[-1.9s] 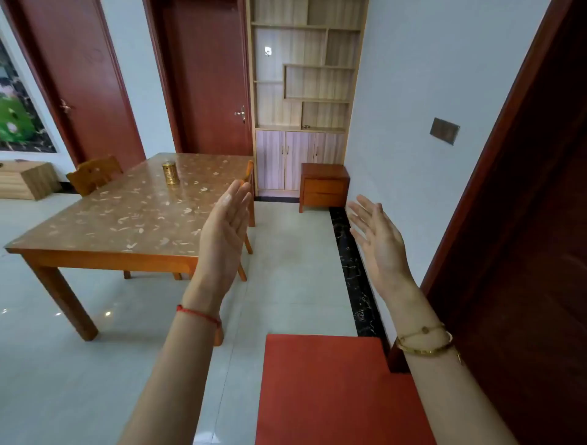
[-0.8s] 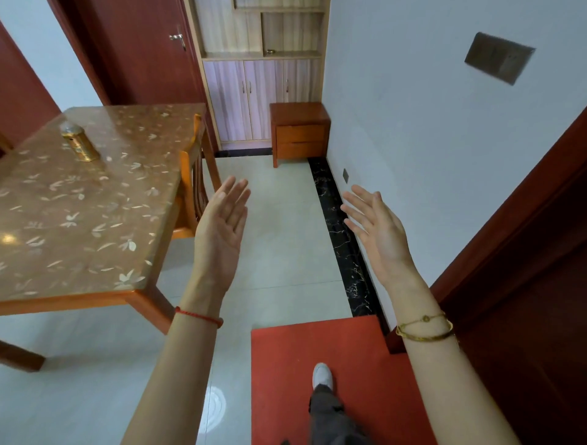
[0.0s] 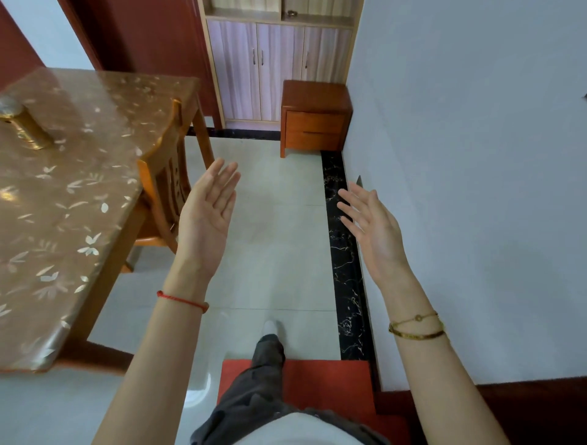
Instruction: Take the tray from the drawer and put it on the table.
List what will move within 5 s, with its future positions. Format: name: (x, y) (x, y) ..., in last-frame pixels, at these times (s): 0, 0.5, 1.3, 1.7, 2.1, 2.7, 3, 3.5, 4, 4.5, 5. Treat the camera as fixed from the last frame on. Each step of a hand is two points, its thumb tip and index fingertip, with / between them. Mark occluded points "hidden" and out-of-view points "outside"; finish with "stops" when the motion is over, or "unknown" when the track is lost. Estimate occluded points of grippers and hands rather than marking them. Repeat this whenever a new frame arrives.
left hand: (209, 174)/(222, 158) (230, 85)/(242, 78) (274, 39)/(279, 37) (283, 27)/(286, 26) (287, 25)/(290, 26) (290, 39)/(293, 42) (294, 58)/(296, 62) (303, 95)/(304, 100) (307, 111)/(307, 115) (308, 112)/(309, 114) (308, 119)/(308, 122)
right hand: (371, 191)/(349, 185) (338, 102)/(326, 105) (342, 48)/(333, 53) (341, 31)/(333, 36) (336, 30)/(329, 35) (331, 37)/(325, 44) (327, 57)/(322, 62) (326, 92)/(321, 95) (323, 111)/(322, 117) (323, 113)/(320, 115) (324, 119)/(321, 126)

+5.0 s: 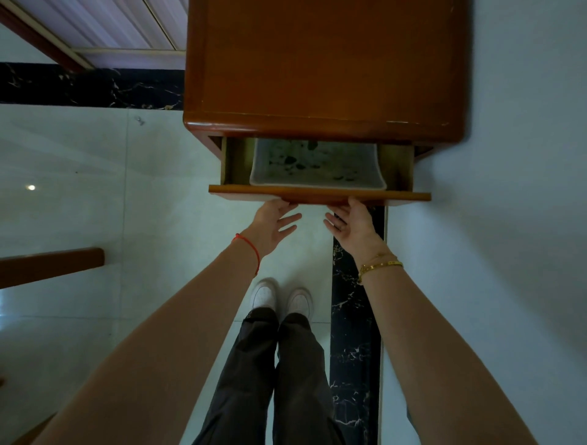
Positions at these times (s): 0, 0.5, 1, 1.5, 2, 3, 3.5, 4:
wooden drawer: (319, 192) (316, 225) stops
white tray with green and yellow floral print: (316, 163) (316, 163) (316, 163) (316, 176) (317, 176) (292, 228) (96, 364) hidden
left hand: (285, 205)/(290, 200) (283, 238)/(287, 234) (271, 210)/(281, 218) (254, 203)/(249, 192) (252, 189)/(248, 179) (190, 296)/(198, 255) outside unknown
right hand: (347, 194)/(335, 201) (344, 229)/(332, 233) (356, 219)/(347, 227) (370, 202)/(367, 212) (379, 203)/(385, 197) (397, 272)/(390, 251) (384, 404)/(377, 364) unknown

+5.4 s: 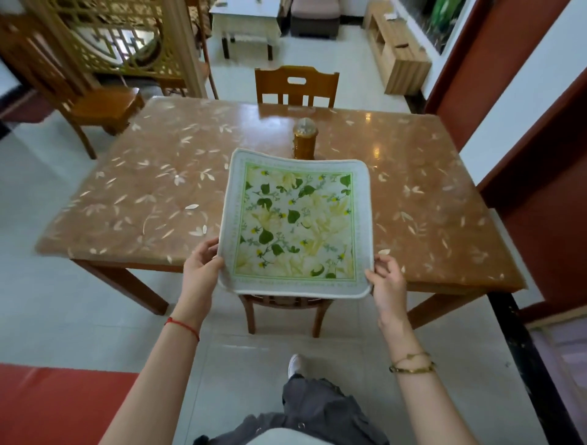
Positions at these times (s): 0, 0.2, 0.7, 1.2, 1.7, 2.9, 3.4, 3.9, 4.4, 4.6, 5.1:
white tray with green and yellow floral print: (296, 225) (301, 201) (299, 202) (294, 213) (295, 217) (294, 221) (294, 222) (295, 225) (294, 222) stops
left hand: (222, 267)/(227, 242) (239, 233)/(242, 212) (247, 225)/(251, 211) (248, 235)/(250, 224) (243, 243)/(245, 225) (247, 217)/(250, 213) (268, 200)/(268, 187) (271, 201)/(268, 187) (267, 211)/(262, 198) (263, 215)/(257, 202) (259, 231)/(255, 217)
right hand: (367, 273)/(370, 260) (365, 240)/(366, 229) (349, 230)/(349, 222) (342, 240)/(340, 233) (344, 246)/(343, 241) (343, 226)/(342, 223) (320, 197)/(324, 188) (326, 200)/(332, 190) (318, 213)/(329, 201) (323, 215)/(332, 205) (324, 230)/(331, 221)

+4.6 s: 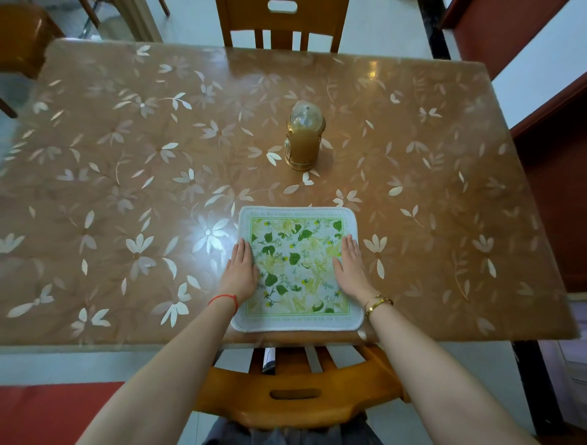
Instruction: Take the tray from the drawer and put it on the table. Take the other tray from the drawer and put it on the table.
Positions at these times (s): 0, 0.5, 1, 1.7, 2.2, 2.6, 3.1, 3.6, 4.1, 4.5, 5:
left hand: (253, 263)/(243, 240) (250, 293)/(242, 268) (260, 322)/(246, 293) (290, 350)/(293, 322) (274, 345)/(271, 315) (254, 335)/(242, 306) (251, 331)/(241, 302) (245, 314)/(240, 287) (310, 299)/(317, 286) (437, 370)/(451, 369) outside
right hand: (335, 258)/(346, 236) (338, 284)/(347, 263) (337, 310)/(349, 289) (299, 348)/(303, 323) (318, 344)/(326, 320) (347, 324)/(358, 306) (342, 294)/(358, 276) (347, 303)/(360, 283) (440, 338)/(427, 327) outside outside

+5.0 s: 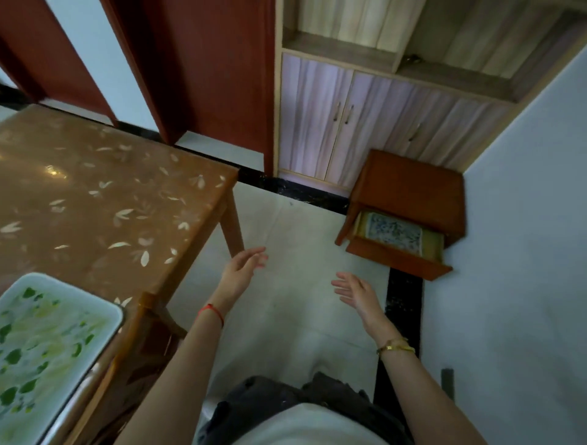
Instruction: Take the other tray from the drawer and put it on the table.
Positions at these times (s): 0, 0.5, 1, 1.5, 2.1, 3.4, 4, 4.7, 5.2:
white wildflower tray with BEAUTIFUL text: (393, 233) (393, 233) (393, 233) (393, 233) (393, 233) (410, 231) (411, 201) (328, 137) (282, 115)
left hand: (257, 256)/(266, 253) (357, 235)/(361, 233) (391, 206)/(394, 209) (402, 193)/(401, 197) (383, 215)/(382, 220) (381, 225)/(380, 224) (385, 210)/(381, 203) (307, 159)/(302, 147) (259, 136)/(255, 125)
right hand: (347, 276)/(335, 277) (441, 266)/(425, 267) (461, 235)/(447, 239) (462, 217)/(453, 224) (439, 238)/(435, 246) (447, 248)/(445, 248) (456, 220)/(452, 213) (375, 146)/(371, 137) (328, 120)/(323, 113)

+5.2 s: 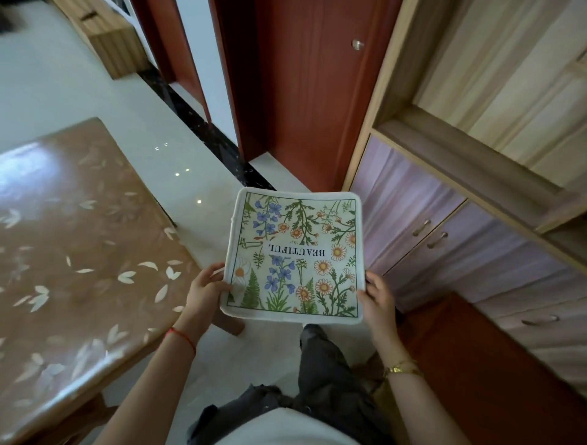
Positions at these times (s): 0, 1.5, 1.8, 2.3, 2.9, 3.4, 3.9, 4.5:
white wildflower tray with BEAUTIFUL text: (294, 254) (165, 75) (144, 58) (111, 33) (40, 39) outside outside outside
left hand: (229, 290)/(233, 269) (135, 101)/(129, 91) (121, 83)/(114, 73) (101, 56)/(90, 52) (42, 64)/(28, 65) outside outside outside
right hand: (359, 293)/(359, 276) (212, 79)/(207, 71) (190, 60)/(185, 54) (151, 27)/(144, 22) (79, 27)/(72, 24) outside outside outside

